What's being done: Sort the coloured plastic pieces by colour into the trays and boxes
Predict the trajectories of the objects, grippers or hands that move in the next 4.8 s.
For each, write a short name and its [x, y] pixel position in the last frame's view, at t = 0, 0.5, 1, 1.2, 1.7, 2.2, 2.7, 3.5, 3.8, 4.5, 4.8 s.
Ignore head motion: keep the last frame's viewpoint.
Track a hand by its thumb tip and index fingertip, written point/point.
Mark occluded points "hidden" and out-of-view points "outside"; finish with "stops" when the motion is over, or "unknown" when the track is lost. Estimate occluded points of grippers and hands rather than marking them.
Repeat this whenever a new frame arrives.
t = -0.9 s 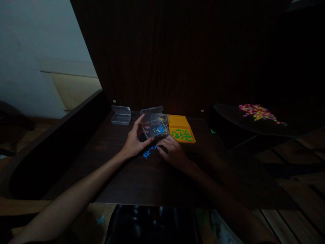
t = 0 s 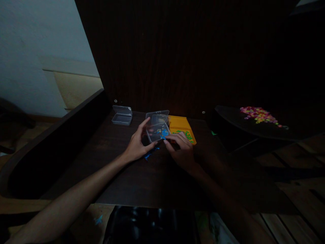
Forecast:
clear plastic box with hinged lid: [158, 129] [163, 137] [162, 136] [158, 128] [155, 126] [154, 125] [156, 127] [161, 138] [161, 139] [153, 125] [154, 125]
left hand: [158, 144]/[149, 118] [162, 150]/[158, 124] [162, 148]/[156, 123] [159, 143]/[149, 118] [157, 141]/[146, 116] [157, 140]/[145, 116] [157, 142]/[147, 117] [163, 151]/[158, 125] [163, 152]/[158, 126] [155, 139]/[144, 116] [156, 140]/[146, 116]
right hand: [167, 140]/[164, 139] [163, 138]/[162, 138] [167, 137]/[162, 136] [172, 139]/[168, 141] [159, 149]/[158, 149] [162, 147]/[161, 149] [161, 148]/[159, 150] [167, 138]/[163, 138] [167, 138]/[163, 137] [158, 151]/[155, 147] [157, 151]/[155, 149]

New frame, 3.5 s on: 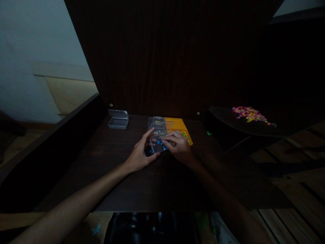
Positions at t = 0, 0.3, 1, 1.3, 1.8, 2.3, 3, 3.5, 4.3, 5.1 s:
clear plastic box with hinged lid: [158, 141] [158, 142] [150, 129] stops
left hand: [160, 154]/[154, 129] [160, 155]/[155, 129] [152, 142]/[140, 119] stops
right hand: [164, 141]/[160, 141] [164, 141]/[160, 140] [155, 154]/[152, 150] [155, 154]/[153, 152] [157, 152]/[156, 152] [155, 154]/[153, 153] [154, 154]/[153, 155] [157, 149]/[156, 151] [157, 151]/[157, 149] [158, 152]/[158, 152]

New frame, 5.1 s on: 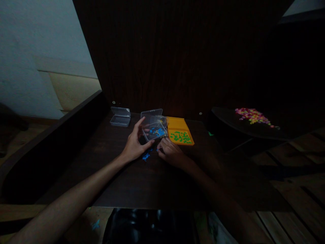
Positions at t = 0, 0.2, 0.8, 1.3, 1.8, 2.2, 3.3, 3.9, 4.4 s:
right hand: [159, 150]/[159, 151] [158, 151]/[158, 151] [157, 152]/[157, 151] [157, 152]/[158, 152] [156, 151]/[157, 152] [156, 152]/[156, 152] [156, 152]/[155, 151] [156, 150]/[156, 153] [167, 138]/[166, 140]

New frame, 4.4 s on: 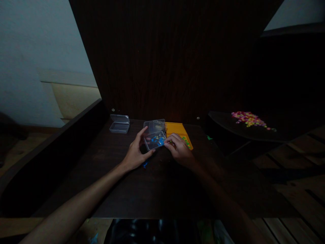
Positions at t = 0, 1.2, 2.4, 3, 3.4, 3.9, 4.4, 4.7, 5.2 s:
clear plastic box with hinged lid: [155, 136] [159, 145] [148, 130] [150, 131] stops
left hand: [155, 150]/[147, 127] [160, 159]/[155, 134] [151, 144]/[139, 122] [151, 145]/[141, 122] stops
right hand: [165, 143]/[164, 145] [165, 146]/[163, 147] [155, 158]/[152, 155] [155, 158]/[153, 156] [153, 160]/[151, 159] [154, 159]/[153, 158] stops

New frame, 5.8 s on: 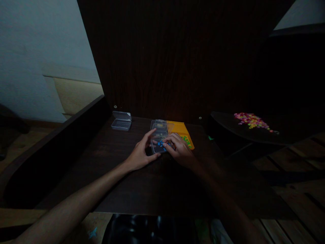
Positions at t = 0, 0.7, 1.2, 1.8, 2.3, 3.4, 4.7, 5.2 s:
clear plastic box with hinged lid: [159, 142] [163, 148] [163, 147] [163, 147] [163, 147] [163, 146] [164, 148] [159, 135]
left hand: [160, 155]/[157, 130] [164, 162]/[162, 135] [164, 160]/[161, 134] [164, 160]/[161, 134] [164, 161]/[162, 134] [163, 160]/[160, 133] [162, 162]/[161, 136] [158, 150]/[151, 126]
right hand: [164, 144]/[163, 144] [161, 150]/[158, 149] [162, 150]/[158, 149] [162, 150]/[157, 149] [163, 150]/[158, 149] [162, 150]/[158, 150] [164, 154]/[163, 154] [167, 152]/[169, 155]

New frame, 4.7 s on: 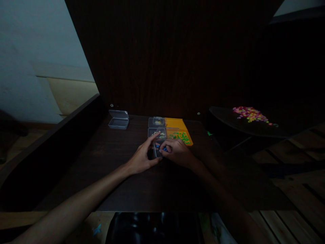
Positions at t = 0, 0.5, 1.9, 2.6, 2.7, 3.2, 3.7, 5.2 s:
clear plastic box with hinged lid: [162, 145] [156, 132] [146, 127] [148, 127] [151, 130] [155, 135] [150, 128] [154, 134]
left hand: [161, 159]/[159, 134] [156, 147]/[148, 123] [148, 140]/[136, 119] [151, 142]/[139, 119] [152, 144]/[143, 121] [156, 149]/[149, 124] [152, 142]/[141, 120] [155, 148]/[147, 124]
right hand: [162, 152]/[162, 151] [165, 150]/[167, 152] [150, 153]/[146, 154] [151, 144]/[148, 145] [154, 137]/[151, 137] [155, 137]/[152, 137] [155, 150]/[152, 151] [156, 138]/[152, 138]

